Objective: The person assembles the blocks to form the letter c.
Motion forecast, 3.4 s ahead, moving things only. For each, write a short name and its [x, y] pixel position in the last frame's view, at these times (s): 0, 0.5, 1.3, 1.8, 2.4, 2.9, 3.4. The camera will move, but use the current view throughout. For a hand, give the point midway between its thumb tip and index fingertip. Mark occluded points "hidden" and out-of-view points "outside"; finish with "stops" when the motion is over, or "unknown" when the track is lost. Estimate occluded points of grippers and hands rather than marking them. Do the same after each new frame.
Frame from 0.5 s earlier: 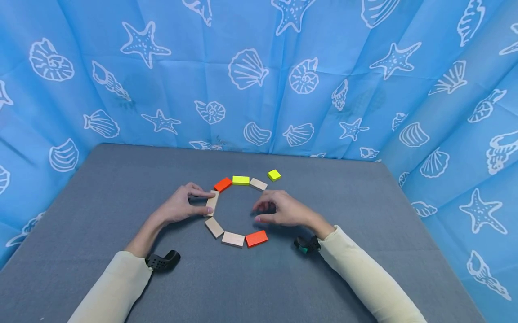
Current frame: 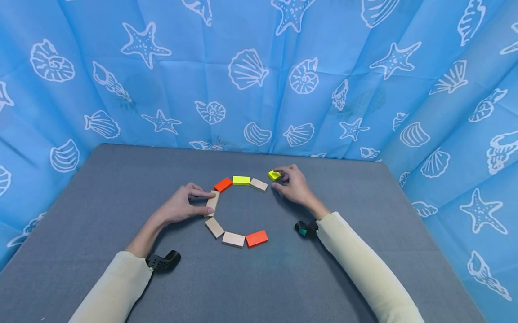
small yellow square block: [274, 175] [275, 176] [274, 205] [272, 222] [272, 227] stops
right hand: [278, 179] [277, 176] [279, 205] [273, 228] [273, 233] stops

